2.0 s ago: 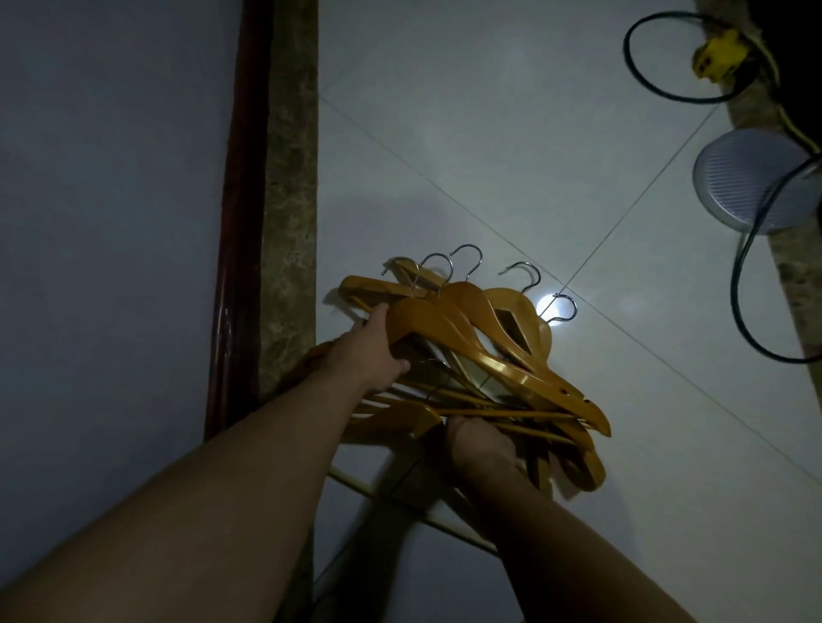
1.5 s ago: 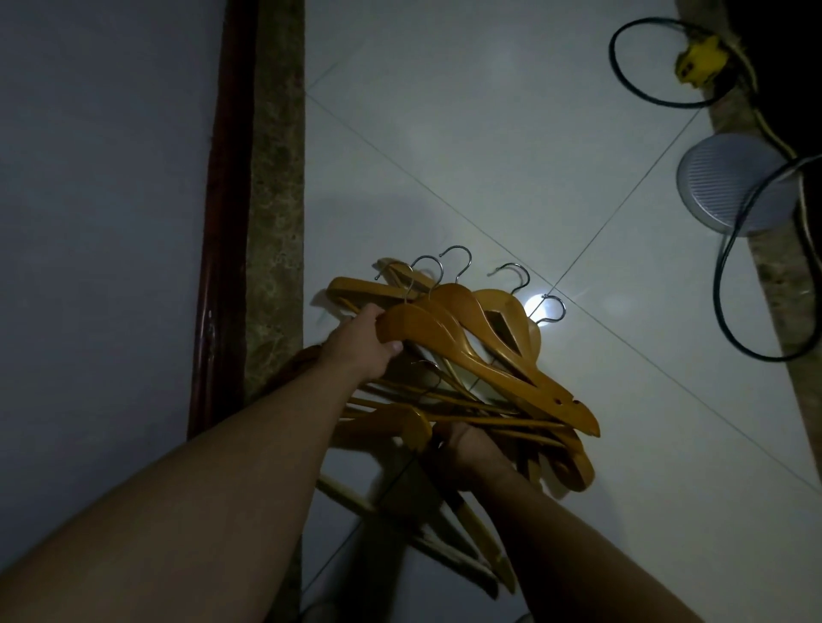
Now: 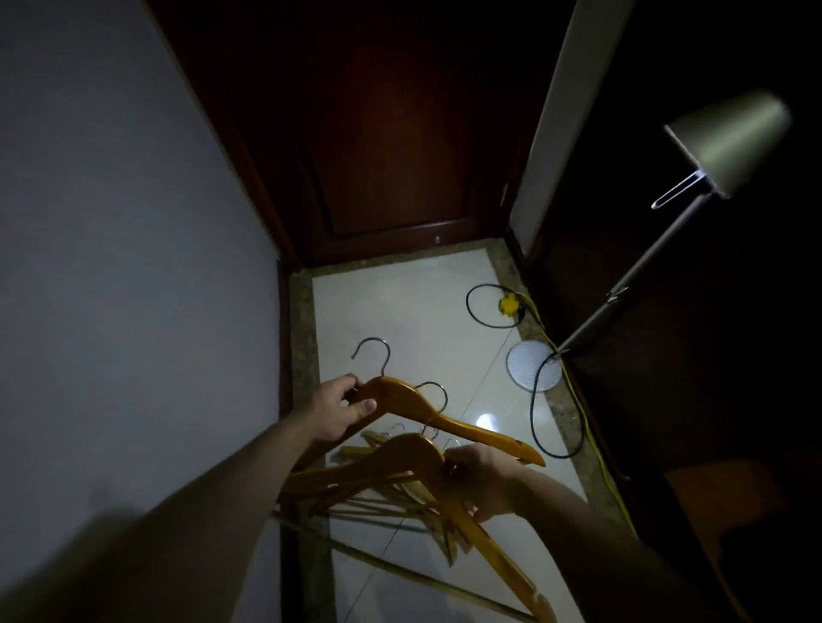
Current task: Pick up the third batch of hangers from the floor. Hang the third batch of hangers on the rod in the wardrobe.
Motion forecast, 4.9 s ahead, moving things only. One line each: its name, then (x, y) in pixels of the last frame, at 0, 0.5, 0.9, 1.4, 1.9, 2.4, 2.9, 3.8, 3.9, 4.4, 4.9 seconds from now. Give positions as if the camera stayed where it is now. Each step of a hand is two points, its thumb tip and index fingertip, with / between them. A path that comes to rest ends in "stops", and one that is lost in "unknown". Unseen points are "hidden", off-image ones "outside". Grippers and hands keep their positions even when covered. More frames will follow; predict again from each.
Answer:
wooden hanger: (388, 401) (485, 225) hidden hidden hidden hidden hidden hidden hidden hidden hidden
wooden hanger: (414, 462) (630, 309) hidden hidden hidden hidden hidden hidden hidden hidden hidden
left hand: (375, 399)/(373, 393) (460, 207)/(467, 212) unknown
right hand: (445, 455)/(434, 471) (592, 364)/(600, 372) unknown

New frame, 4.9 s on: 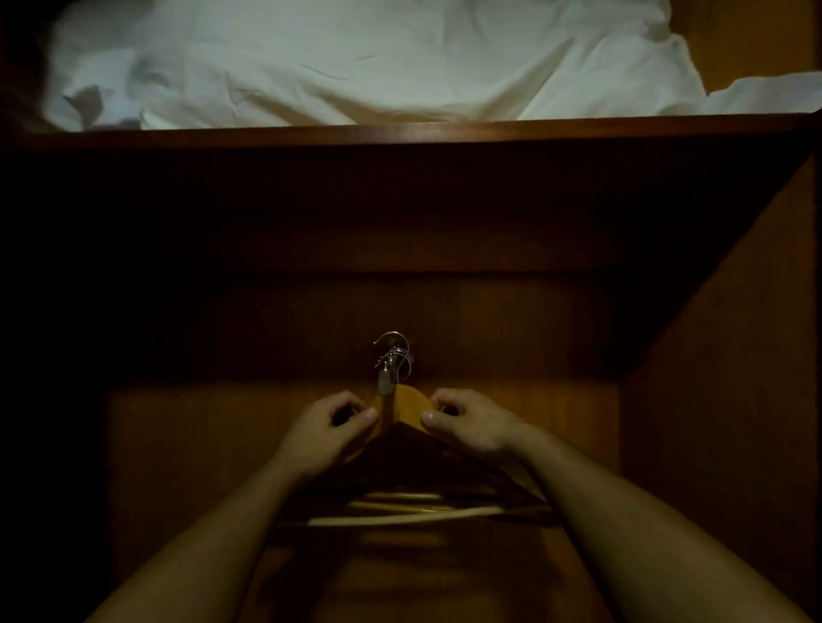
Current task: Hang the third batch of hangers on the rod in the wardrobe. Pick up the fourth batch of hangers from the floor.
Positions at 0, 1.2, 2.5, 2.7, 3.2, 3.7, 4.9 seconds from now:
wooden hanger: (383, 414) (367, 422) hidden hidden hidden hidden hidden
wooden hanger: (405, 411) (389, 431) (440, 494) (440, 494) hidden hidden hidden
left hand: (374, 409)/(373, 416) (334, 451)/(330, 458) unknown
right hand: (424, 410)/(422, 418) (424, 463)/(443, 450) outside unknown

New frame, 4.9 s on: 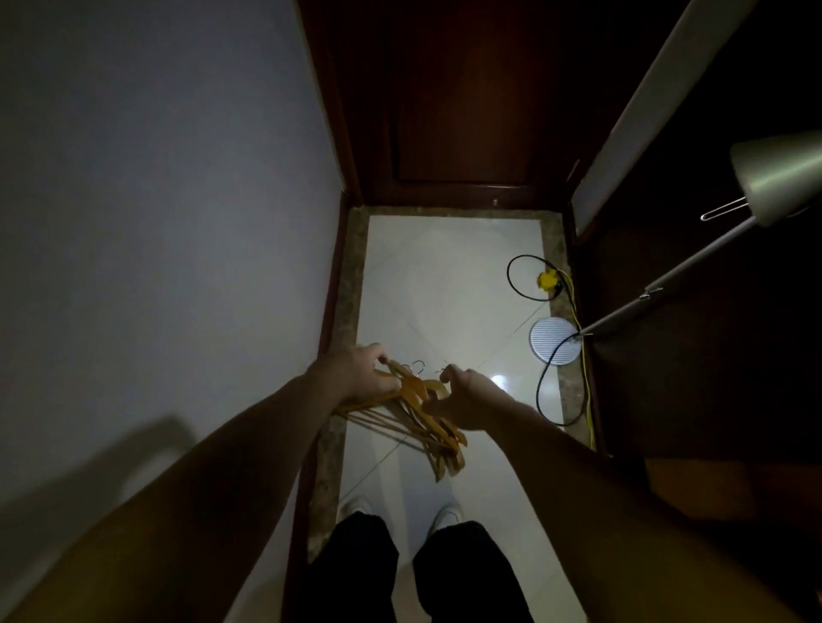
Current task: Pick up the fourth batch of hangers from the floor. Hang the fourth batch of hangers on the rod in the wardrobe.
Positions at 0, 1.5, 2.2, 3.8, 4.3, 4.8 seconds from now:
wooden hanger: (405, 396) (405, 396) (403, 393) (425, 288) (512, 140) outside
wooden hanger: (415, 387) (415, 387) (415, 386) (452, 285) (558, 154) outside
left hand: (404, 383)/(389, 362) (394, 396)/(389, 385) (401, 399)/(394, 383) (419, 298)/(408, 276) (509, 165)/(483, 127) outside
right hand: (425, 402)/(440, 395) (414, 411)/(425, 398) (411, 409)/(428, 393) (455, 297)/(468, 312) (583, 205)/(598, 178) unknown

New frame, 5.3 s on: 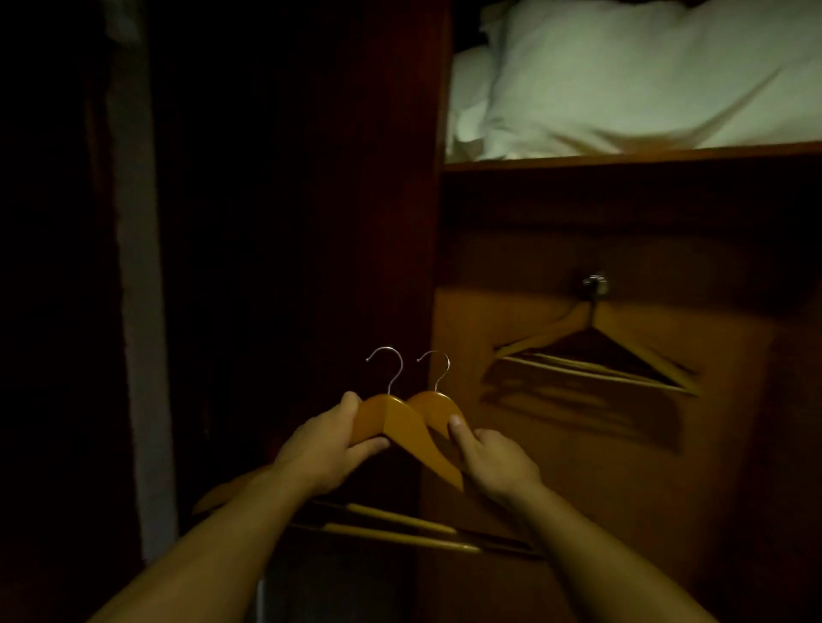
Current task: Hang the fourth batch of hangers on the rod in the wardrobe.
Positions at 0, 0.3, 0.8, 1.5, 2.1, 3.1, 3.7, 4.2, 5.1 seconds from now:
wooden hanger: (387, 423) (511, 395) (605, 341) (606, 324) (603, 328) (595, 320) stops
wooden hanger: (434, 412) (557, 378) (626, 325) (600, 310) (599, 314) (602, 319) (602, 319) (602, 319) hidden
left hand: (387, 442)/(367, 417) (509, 411)/(491, 386) (601, 353)/(581, 335) (602, 336)/(584, 321) (598, 340)/(581, 326) (590, 329)/(572, 311) (585, 334)/(567, 305) (548, 351)/(530, 311) (302, 506)/(250, 454)
right hand: (451, 415)/(457, 456) (580, 379)/(580, 414) (653, 325)/(653, 358) (619, 310)/(623, 337) (611, 321)/(617, 345) (601, 326)/(615, 326) (612, 332)/(625, 335) (583, 357)/(592, 356) (337, 485)/(349, 462)

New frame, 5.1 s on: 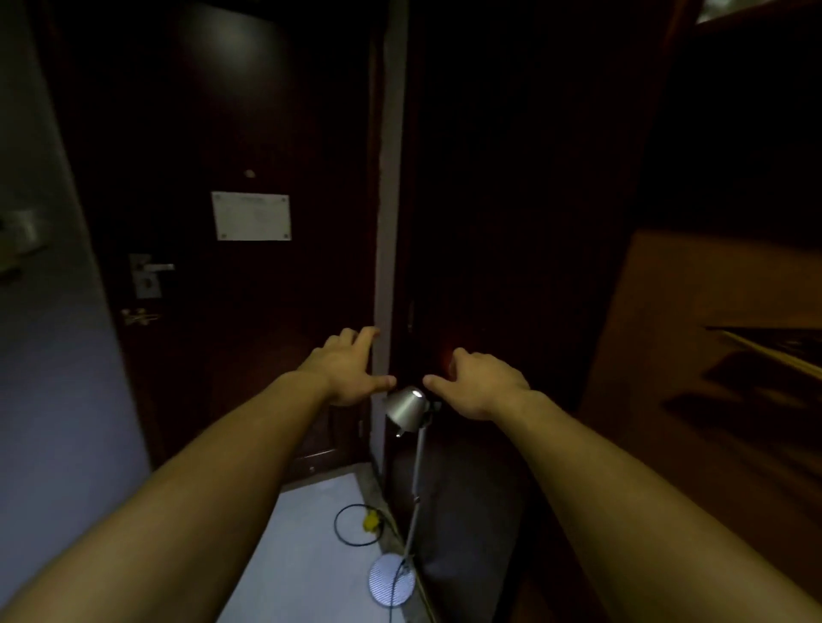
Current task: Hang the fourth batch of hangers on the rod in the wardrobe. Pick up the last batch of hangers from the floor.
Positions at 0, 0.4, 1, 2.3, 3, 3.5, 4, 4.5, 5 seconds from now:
wooden hanger: hidden hidden outside outside outside outside outside outside (299, 597)
wooden hanger: hidden hidden outside outside outside outside outside outside (323, 601)
left hand: (395, 379)/(377, 327) (244, 406)/(232, 360) (204, 477)/(196, 441) (254, 621)/(256, 593) outside outside outside outside (288, 608)/(283, 600)
right hand: (424, 376)/(453, 368) (263, 402)/(302, 393) (228, 477)/(264, 465) outside outside outside outside outside (320, 622)/outside

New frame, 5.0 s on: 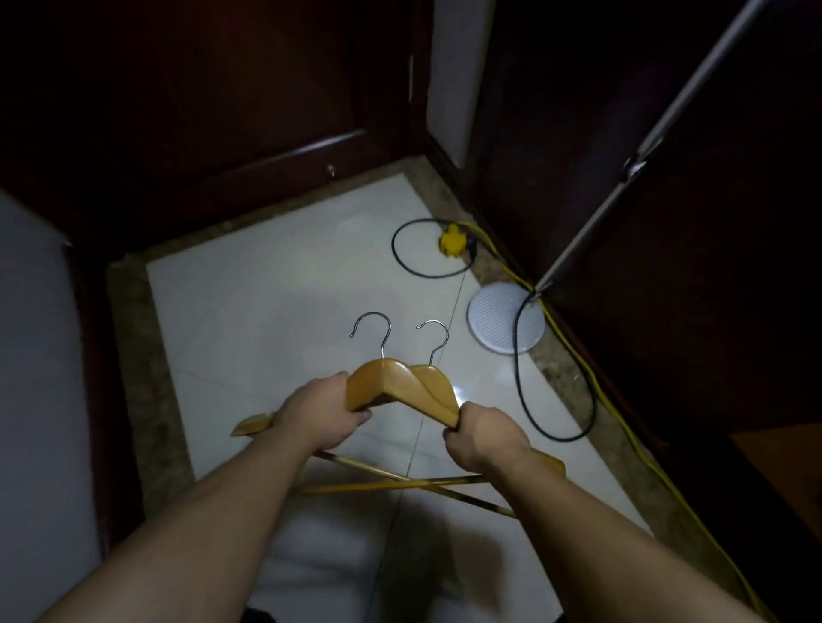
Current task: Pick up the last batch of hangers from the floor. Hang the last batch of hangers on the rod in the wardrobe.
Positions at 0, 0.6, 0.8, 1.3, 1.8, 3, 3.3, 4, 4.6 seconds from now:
wooden hanger: (384, 384) outside hidden hidden hidden hidden hidden hidden hidden
wooden hanger: (434, 385) outside hidden hidden hidden hidden hidden hidden hidden
left hand: (371, 410)/(354, 395) outside unknown
right hand: (448, 428)/(459, 428) outside unknown

